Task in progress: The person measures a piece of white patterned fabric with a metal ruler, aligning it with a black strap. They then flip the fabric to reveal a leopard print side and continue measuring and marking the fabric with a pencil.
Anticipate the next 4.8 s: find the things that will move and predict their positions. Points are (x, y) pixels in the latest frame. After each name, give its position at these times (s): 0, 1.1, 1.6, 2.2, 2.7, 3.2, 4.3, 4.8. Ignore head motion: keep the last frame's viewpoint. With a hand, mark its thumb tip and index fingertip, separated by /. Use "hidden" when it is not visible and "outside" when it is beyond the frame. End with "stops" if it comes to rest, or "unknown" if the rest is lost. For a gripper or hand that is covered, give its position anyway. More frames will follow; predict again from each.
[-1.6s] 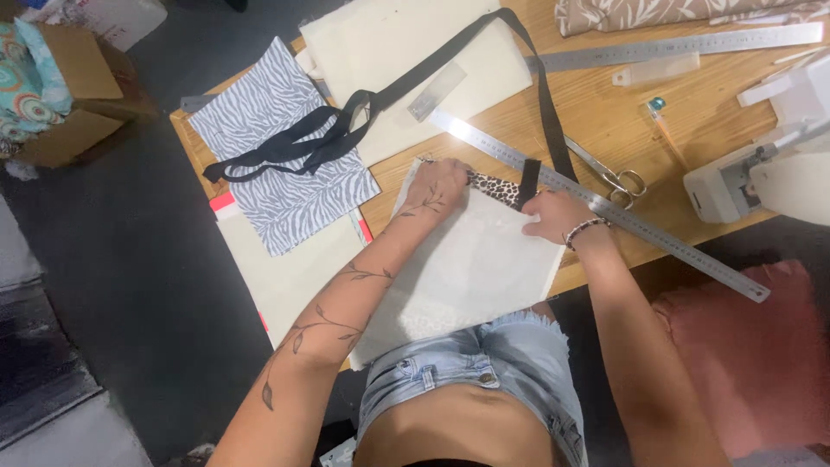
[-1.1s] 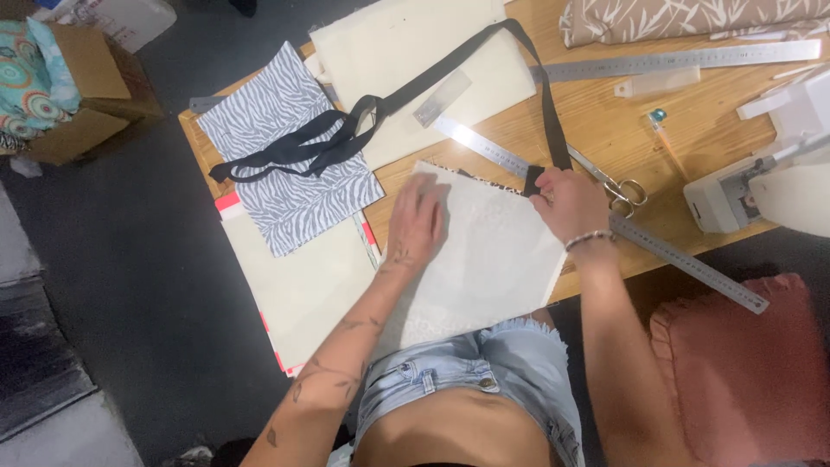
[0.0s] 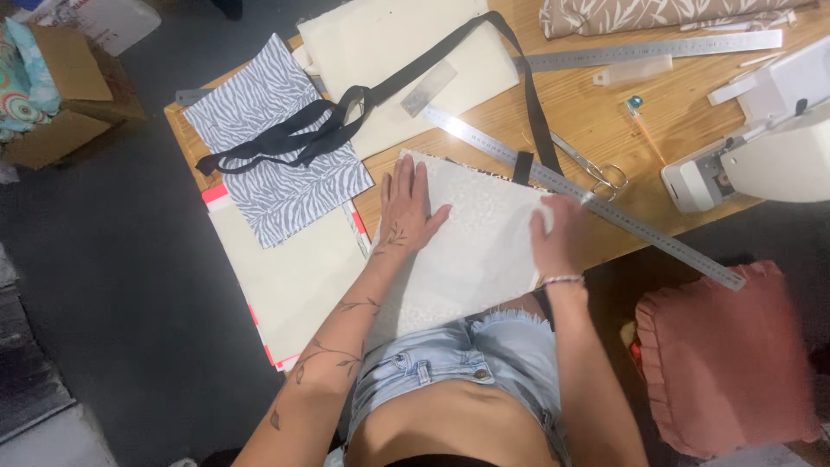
long metal ruler: (584, 198) (575, 187) (575, 216) (572, 212) stops
right hand: (536, 212)/(545, 202) (560, 190)/(555, 167) (538, 211)/(526, 195) (547, 213)/(532, 194) (532, 207)/(533, 185) (483, 181)/(478, 169) (463, 156)/(466, 157) (458, 161)/(457, 164)

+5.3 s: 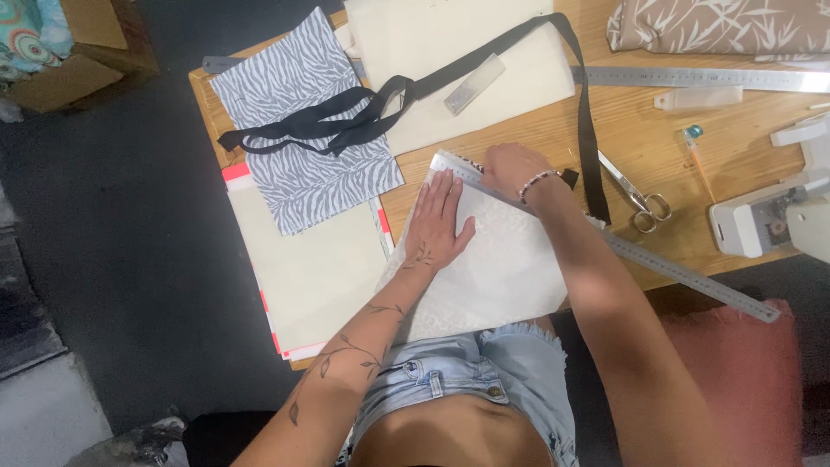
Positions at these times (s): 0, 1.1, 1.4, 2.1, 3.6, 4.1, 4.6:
short black strap: (569, 179) (571, 173) (571, 174) (574, 175) (492, 164) stops
left hand: (472, 215)/(460, 177) (470, 219)/(460, 177) (471, 219)/(460, 176) (465, 215)/(460, 177) (457, 191)/(462, 171) stops
right hand: (486, 178)/(490, 179) (489, 170)/(482, 163) (495, 171)/(482, 166) (493, 176)/(485, 167) (494, 168)/(488, 165) stops

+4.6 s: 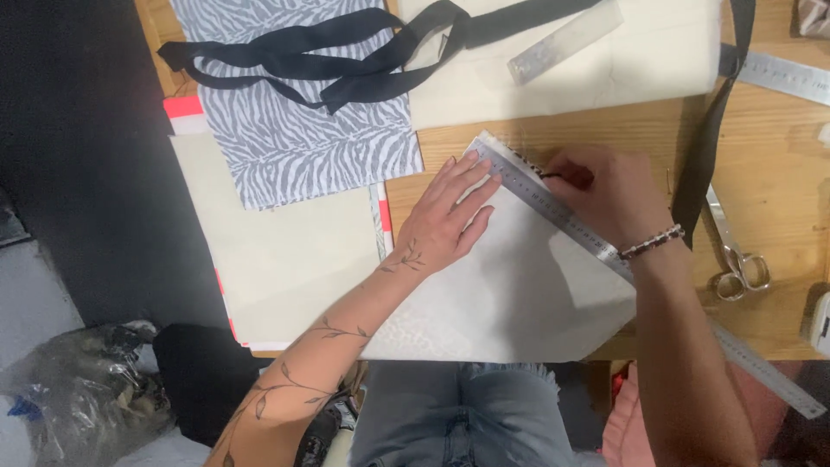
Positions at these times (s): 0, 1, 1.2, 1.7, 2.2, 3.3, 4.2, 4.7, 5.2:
long metal ruler: (635, 272) (635, 272) (635, 272) (635, 272) (635, 272) (649, 286) (660, 303) (677, 313) (677, 313)
short black strap: (549, 175) (550, 176) (548, 175) (545, 176) (542, 173) (546, 175) (541, 175) (537, 191) (538, 187)
left hand: (492, 207)/(503, 181) (488, 206)/(500, 180) (488, 206)/(500, 180) (494, 211)/(511, 192) (509, 229)/(520, 201) (517, 234)/(521, 191) (547, 200)/(523, 191) (552, 221)/(522, 207) (549, 232)/(542, 207)

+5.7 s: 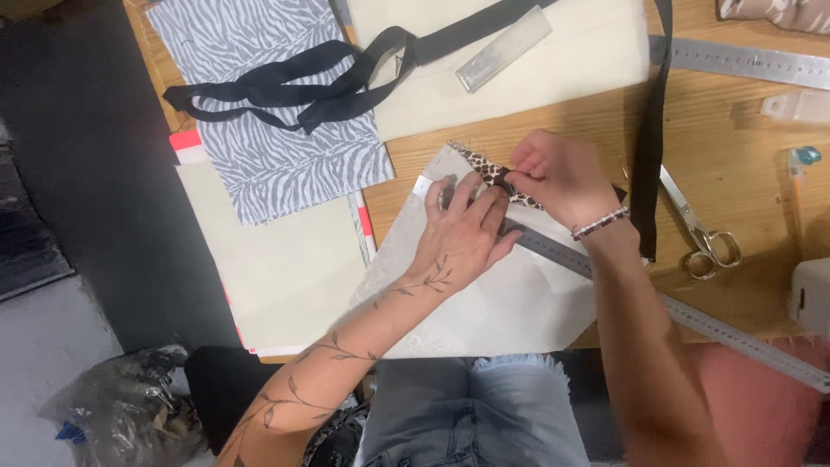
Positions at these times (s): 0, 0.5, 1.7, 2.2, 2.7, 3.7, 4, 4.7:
long metal ruler: (622, 285) (622, 285) (622, 285) (625, 287) (627, 293) (628, 281) (628, 277) (612, 272)
left hand: (516, 231)/(502, 198) (504, 227)/(501, 201) (481, 174)/(477, 162) (494, 239)/(489, 185) (488, 222)/(472, 175) (488, 208)/(462, 178) (487, 208)/(459, 173) (481, 224)/(450, 179)
right hand: (512, 180)/(514, 167) (509, 186)/(517, 168) (511, 184)/(513, 168) (513, 184)/(512, 170) (512, 184)/(512, 172) (512, 185)/(512, 171) (512, 183)/(511, 166) (503, 178)/(502, 180)

